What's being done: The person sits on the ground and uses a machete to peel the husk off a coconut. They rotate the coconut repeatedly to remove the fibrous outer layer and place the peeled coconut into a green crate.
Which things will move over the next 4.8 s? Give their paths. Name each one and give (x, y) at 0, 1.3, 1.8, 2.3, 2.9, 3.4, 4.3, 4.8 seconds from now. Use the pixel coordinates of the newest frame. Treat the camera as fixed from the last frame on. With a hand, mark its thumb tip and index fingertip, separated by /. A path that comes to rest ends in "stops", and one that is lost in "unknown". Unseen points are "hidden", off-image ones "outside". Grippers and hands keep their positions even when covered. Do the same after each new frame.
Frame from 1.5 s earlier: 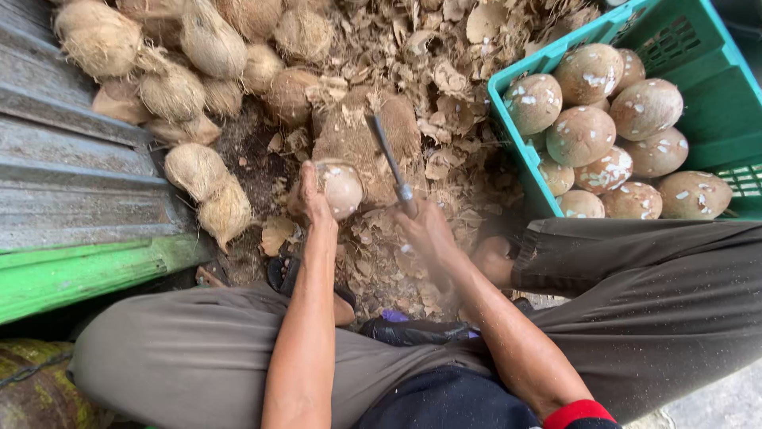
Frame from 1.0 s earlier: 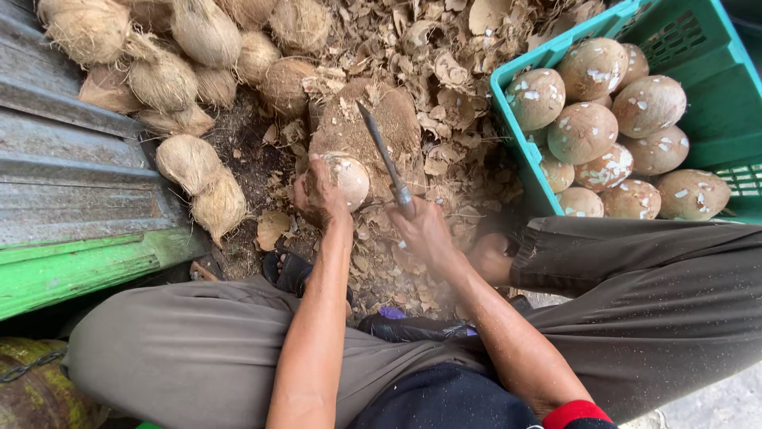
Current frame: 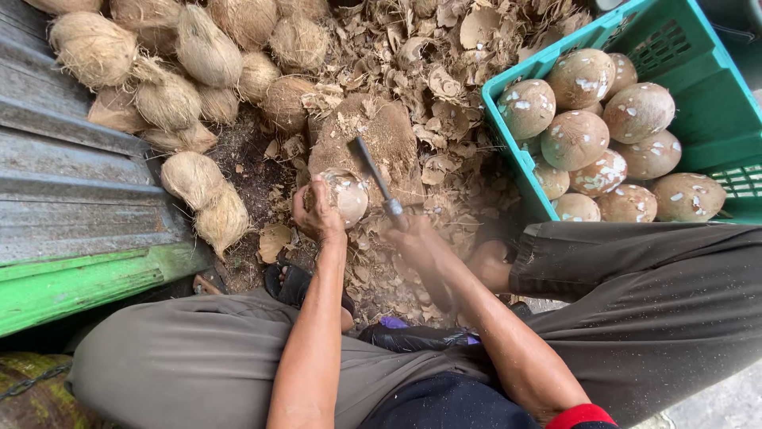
partly shelled coconut: (342, 198) (345, 194) (346, 187) (350, 189) (354, 186) (351, 189) (341, 192) (341, 193)
machete: (381, 184) (390, 156) (390, 157) (399, 166) (381, 167) (384, 165) (377, 177) (405, 157)
left hand: (318, 182)/(312, 184) (311, 172)/(313, 183) (318, 155)/(319, 174) (319, 156)/(322, 174) (329, 154)/(328, 172) (315, 160)/(320, 176) (310, 156)/(316, 177) (315, 159)/(322, 186)
right hand: (388, 235)/(394, 244) (400, 217)/(401, 221) (392, 216)/(397, 231) (386, 206)/(395, 227) (385, 212)/(392, 230) (388, 211)/(393, 215) (378, 220)/(378, 231) (387, 211)/(382, 217)

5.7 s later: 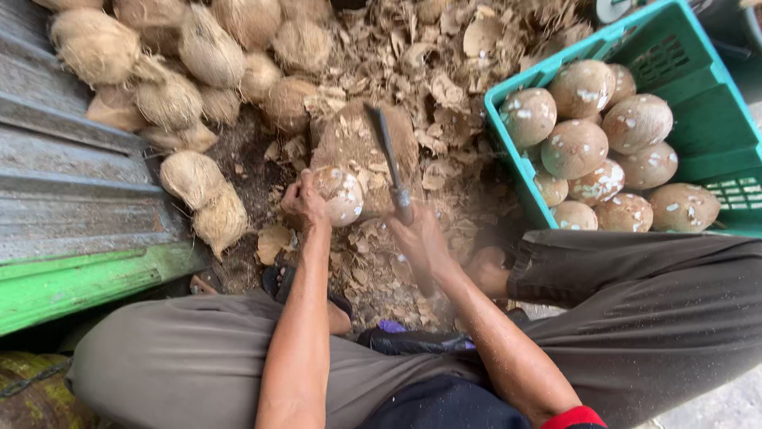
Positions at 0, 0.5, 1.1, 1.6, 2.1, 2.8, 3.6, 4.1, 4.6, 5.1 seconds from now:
machete: (392, 167) (388, 185) (381, 198) (387, 196) (385, 198) (417, 155) (384, 176) (386, 191) (389, 175) (374, 195)
left hand: (302, 172)/(312, 171) (298, 178)/(299, 192) (315, 171)/(323, 185) (327, 171)/(329, 177) (323, 165)/(325, 180) (324, 158)/(324, 169) (323, 164)/(327, 179) (320, 167)/(325, 188) (325, 176)/(331, 183) (325, 174)/(332, 183)
right hand: (384, 215)/(397, 232) (395, 229)/(402, 240) (386, 234)/(382, 239) (390, 233)/(400, 247) (393, 235)/(388, 223) (394, 210)/(397, 227) (376, 218)/(385, 234) (390, 230)/(387, 238) (389, 221)/(390, 232) (381, 233)/(377, 233)

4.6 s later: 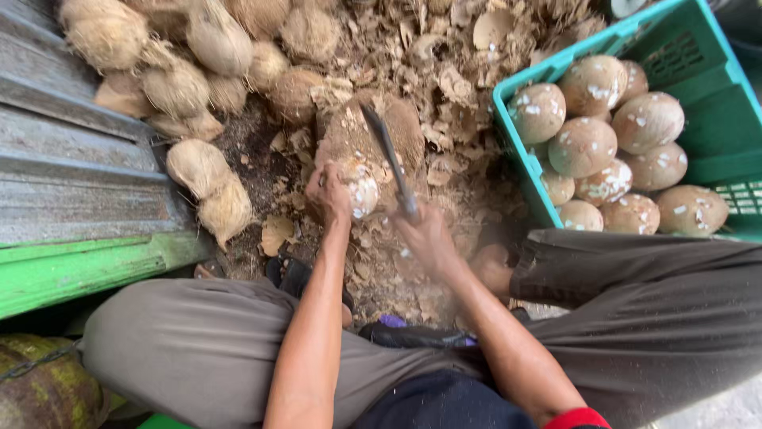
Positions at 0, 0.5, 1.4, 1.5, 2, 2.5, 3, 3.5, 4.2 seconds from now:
partly shelled coconut: (352, 189) (354, 191) (356, 191) (355, 191) (357, 188) (349, 194) (344, 196) (342, 195) (336, 190)
machete: (394, 168) (378, 188) (395, 172) (381, 186) (392, 166) (402, 174) (384, 187) stops
left hand: (330, 167)/(336, 174) (330, 166)/(337, 175) (332, 160)/(329, 167) (340, 159)/(331, 162) (335, 160)/(333, 166) (353, 173)/(331, 168) (325, 175)/(314, 168) (332, 173)/(325, 168) (333, 172)/(283, 177)
right hand: (392, 215)/(393, 225) (384, 226)/(380, 226) (387, 215)/(390, 222) (387, 224)/(380, 218) (386, 213)/(401, 231) (400, 216)/(399, 214) (390, 229)/(392, 241) (386, 228)/(389, 234) (389, 233)/(392, 234)

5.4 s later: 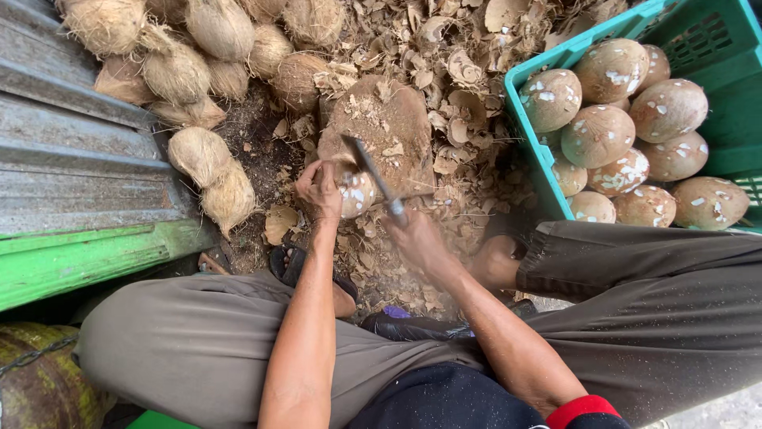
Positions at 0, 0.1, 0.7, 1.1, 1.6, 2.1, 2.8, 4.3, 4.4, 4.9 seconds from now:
machete: (381, 182) (380, 173) (378, 179) (381, 176) (392, 175) (381, 178) (396, 155) (398, 168) (388, 182) (392, 162)
left hand: (321, 157)/(326, 157) (320, 154)/(328, 161) (324, 156)/(329, 168) (328, 160)/(319, 165) (324, 164)/(327, 168) (340, 149)/(330, 140) (334, 149)/(337, 154) (320, 167)/(324, 164) (336, 163)/(328, 160) (312, 170)/(303, 175)
right hand: (387, 213)/(390, 228) (385, 212)/(385, 224) (379, 214)/(380, 215) (391, 215)/(385, 215) (390, 205)/(384, 214) (391, 212)/(392, 215) (401, 205)/(398, 212) (388, 206)/(395, 229) (387, 222)/(388, 233) (385, 205)/(400, 220)

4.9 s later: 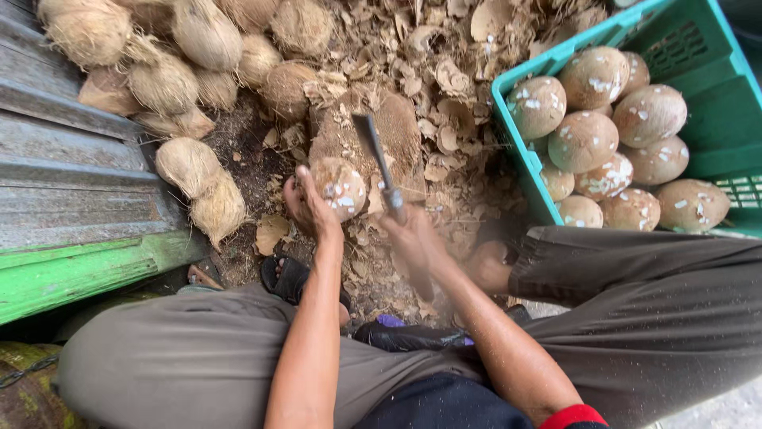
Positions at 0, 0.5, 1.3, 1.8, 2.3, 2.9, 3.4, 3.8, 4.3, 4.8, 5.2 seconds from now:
machete: (383, 169) (437, 142) (387, 170) (389, 166) (381, 185) (381, 170) (380, 179) (380, 188) (375, 178) (375, 192) (395, 165)
left hand: (304, 179)/(294, 183) (343, 169)/(319, 160) (320, 157)/(333, 166) (324, 158)/(333, 177) (328, 162)/(333, 172) (327, 162)/(336, 175) (319, 164)/(331, 175) (317, 167)/(323, 177) (312, 173)/(318, 175) (330, 179)/(328, 169) (321, 179)/(322, 169)
right hand: (377, 213)/(392, 227) (421, 184)/(428, 193) (388, 217)/(391, 227) (384, 202)/(393, 226) (383, 222)/(383, 226) (383, 218)/(383, 228) (380, 224)/(394, 236) (388, 223)/(381, 217) (380, 222)/(379, 222) (389, 228)/(389, 236) (381, 210)/(393, 228)

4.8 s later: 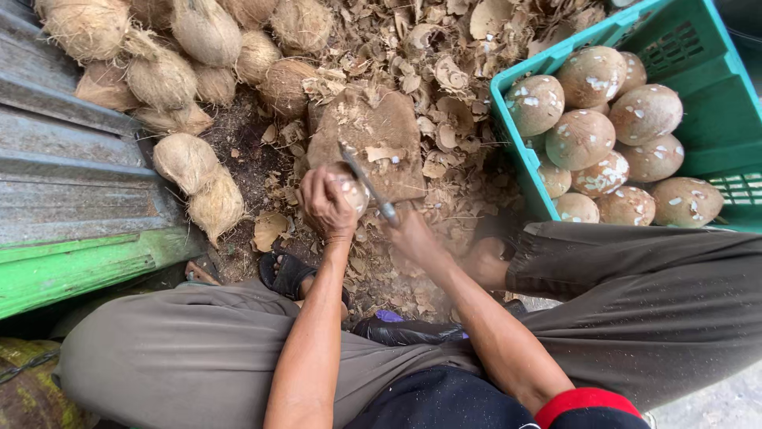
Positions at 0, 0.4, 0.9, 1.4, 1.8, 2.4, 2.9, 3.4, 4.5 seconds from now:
partly shelled coconut: (342, 192) (341, 191) (334, 195) (340, 194) (344, 194) (343, 195) (331, 194) (339, 190) (325, 185)
machete: (373, 189) (393, 162) (372, 179) (383, 182) (384, 183) (374, 186) (379, 163) (381, 177) (377, 180)
left hand: (329, 176)/(326, 166) (319, 176)/(320, 166) (328, 168)/(322, 167) (328, 162)/(328, 169) (326, 165)/(317, 169) (318, 175)/(283, 187) (304, 173)/(309, 169) (308, 162)/(322, 175) (324, 161)/(307, 161)
right hand: (387, 226)/(387, 233) (380, 207)/(391, 226) (374, 221)/(385, 236) (386, 221)/(389, 213) (389, 225)/(387, 227) (382, 227)/(387, 238) (387, 216)/(390, 224) (379, 214)/(380, 227) (381, 220)/(387, 218)

